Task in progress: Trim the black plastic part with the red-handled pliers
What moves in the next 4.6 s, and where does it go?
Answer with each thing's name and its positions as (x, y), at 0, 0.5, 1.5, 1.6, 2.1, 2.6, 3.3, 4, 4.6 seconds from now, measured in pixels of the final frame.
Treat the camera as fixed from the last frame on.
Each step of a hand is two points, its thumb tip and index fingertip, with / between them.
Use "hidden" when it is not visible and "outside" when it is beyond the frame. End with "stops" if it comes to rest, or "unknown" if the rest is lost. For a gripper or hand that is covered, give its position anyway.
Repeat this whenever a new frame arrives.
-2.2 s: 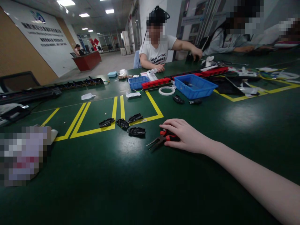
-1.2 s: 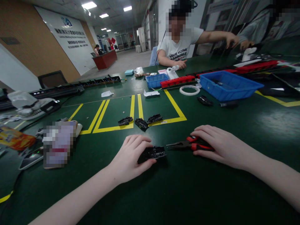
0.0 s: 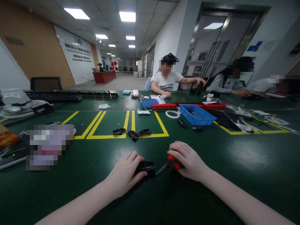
red-handled needle-nose pliers: (171, 164) (173, 164) (173, 151) (173, 152) (176, 153) stops
black plastic part: (145, 167) (151, 168) (151, 170) (150, 169) (148, 165) (149, 163) (148, 163) (149, 163) (152, 169)
thin metal pin: hidden hidden (155, 179) (155, 179) (155, 176) (156, 174) (156, 169) (157, 165) (158, 173)
left hand: (144, 171)/(145, 164) (149, 173)/(156, 157) (146, 173)/(153, 167) (145, 171)/(152, 164) (144, 166)/(147, 162) (144, 167)/(148, 164) (153, 172)/(154, 173) (146, 168)/(149, 157) (151, 176)/(155, 170)
right hand: (173, 160)/(167, 154) (176, 160)/(167, 152) (168, 156)/(172, 147) (168, 156)/(172, 147) (163, 180)/(155, 179) (160, 174)/(159, 175) (157, 173)/(155, 173) (162, 165)/(158, 164) (163, 171)/(159, 173)

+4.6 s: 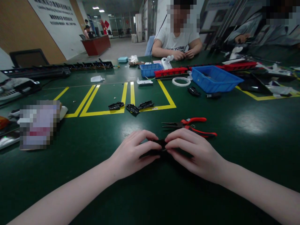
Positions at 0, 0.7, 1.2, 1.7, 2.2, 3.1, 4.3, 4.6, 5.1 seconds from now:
black plastic part: (157, 146) (157, 152) (158, 153) (160, 155) (160, 156) (158, 150) (158, 150) (156, 149) (152, 142)
thin metal pin: (165, 150) (167, 155) (168, 156) (170, 159) (170, 161) hidden hidden hidden hidden
left hand: (156, 153)/(160, 147) (162, 160)/(162, 148) (162, 162)/(161, 153) (164, 168)/(162, 157) (163, 169)/(162, 158) (156, 156)/(159, 152) (156, 150)/(157, 152) (154, 149)/(155, 151) (149, 144)/(151, 143)
right hand: (171, 148)/(166, 150) (174, 153)/(168, 155) (176, 154)/(170, 157) (177, 156)/(173, 160) (176, 159)/(172, 163) (164, 153)/(162, 158) (175, 142)/(170, 126) (186, 133)/(183, 117) (185, 131)/(183, 120)

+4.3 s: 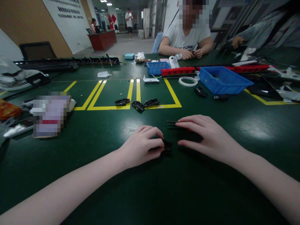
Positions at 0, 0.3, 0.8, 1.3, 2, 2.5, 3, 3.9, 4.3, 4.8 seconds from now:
red-handled needle-nose pliers: (188, 125) (188, 125) (188, 124) (187, 129) (183, 138) stops
black plastic part: (163, 146) (161, 146) (157, 139) (157, 139) (154, 134) stops
left hand: (160, 147)/(161, 148) (159, 145)/(159, 147) (154, 141)/(156, 140) (154, 143)/(157, 141) (151, 140)/(155, 138) stops
right hand: (180, 140)/(176, 125) (190, 133)/(188, 117) (190, 131)/(188, 120) (192, 134)/(190, 124) (190, 143)/(183, 130) (190, 144)/(184, 131) (188, 145)/(182, 132) (187, 145)/(182, 133) (186, 145)/(183, 133) (189, 145)/(182, 135)

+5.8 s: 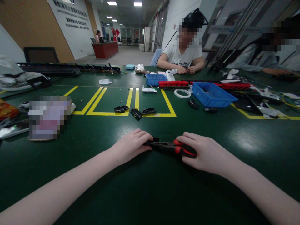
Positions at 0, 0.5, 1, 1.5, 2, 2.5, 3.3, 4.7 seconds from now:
left hand: (148, 148)/(153, 141) (149, 148)/(153, 143) (146, 148)/(156, 141) (147, 147)/(155, 142) (147, 148)/(156, 140) (147, 148)/(156, 136) (146, 147)/(155, 142) (146, 146)/(154, 143)

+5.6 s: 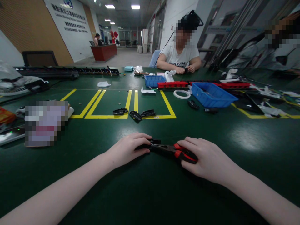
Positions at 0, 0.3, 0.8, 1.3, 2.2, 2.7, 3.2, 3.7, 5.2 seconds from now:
red-handled needle-nose pliers: (176, 151) (179, 151) (179, 151) (180, 151) (181, 150) (183, 150) (180, 148) (184, 143) (181, 141)
black plastic part: (151, 144) (151, 144) (151, 144) (153, 145) (155, 145) (155, 144) (153, 144) (153, 145) (154, 150)
left hand: (146, 150)/(151, 146) (146, 150)/(152, 146) (147, 150)/(153, 147) (148, 151)/(153, 147) (151, 151)/(152, 146) (150, 151)/(152, 145) (149, 150)/(151, 145) (149, 150)/(154, 141) (156, 155)/(154, 143)
right hand: (181, 158)/(176, 146) (184, 158)/(178, 145) (184, 158)/(177, 146) (187, 159)/(179, 146) (186, 156)/(179, 143) (187, 155)/(180, 142) (186, 155)/(179, 142) (185, 150)/(180, 140) (179, 141)/(173, 135)

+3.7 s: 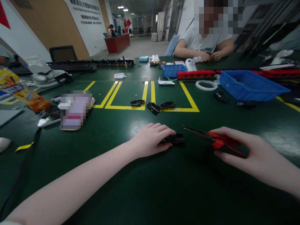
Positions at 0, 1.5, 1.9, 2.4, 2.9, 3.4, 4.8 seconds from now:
red-handled needle-nose pliers: (213, 140) (207, 138) (199, 142) (198, 144) (198, 145) (196, 143) (196, 143)
black plastic part: (173, 139) (174, 144) (173, 148) (172, 148) (172, 148) (170, 146) (171, 146)
left hand: (170, 143)/(175, 135) (178, 150)/(175, 137) (182, 158)/(177, 143) (181, 159)/(177, 143) (181, 158)/(176, 143) (177, 153)/(174, 140) (270, 202)/(254, 196)
right hand: (214, 148)/(206, 136) (206, 137)/(197, 131) (200, 141)/(196, 135) (198, 140)/(197, 137) (199, 141)/(198, 140) (202, 139)/(197, 137) (201, 139)/(198, 139)

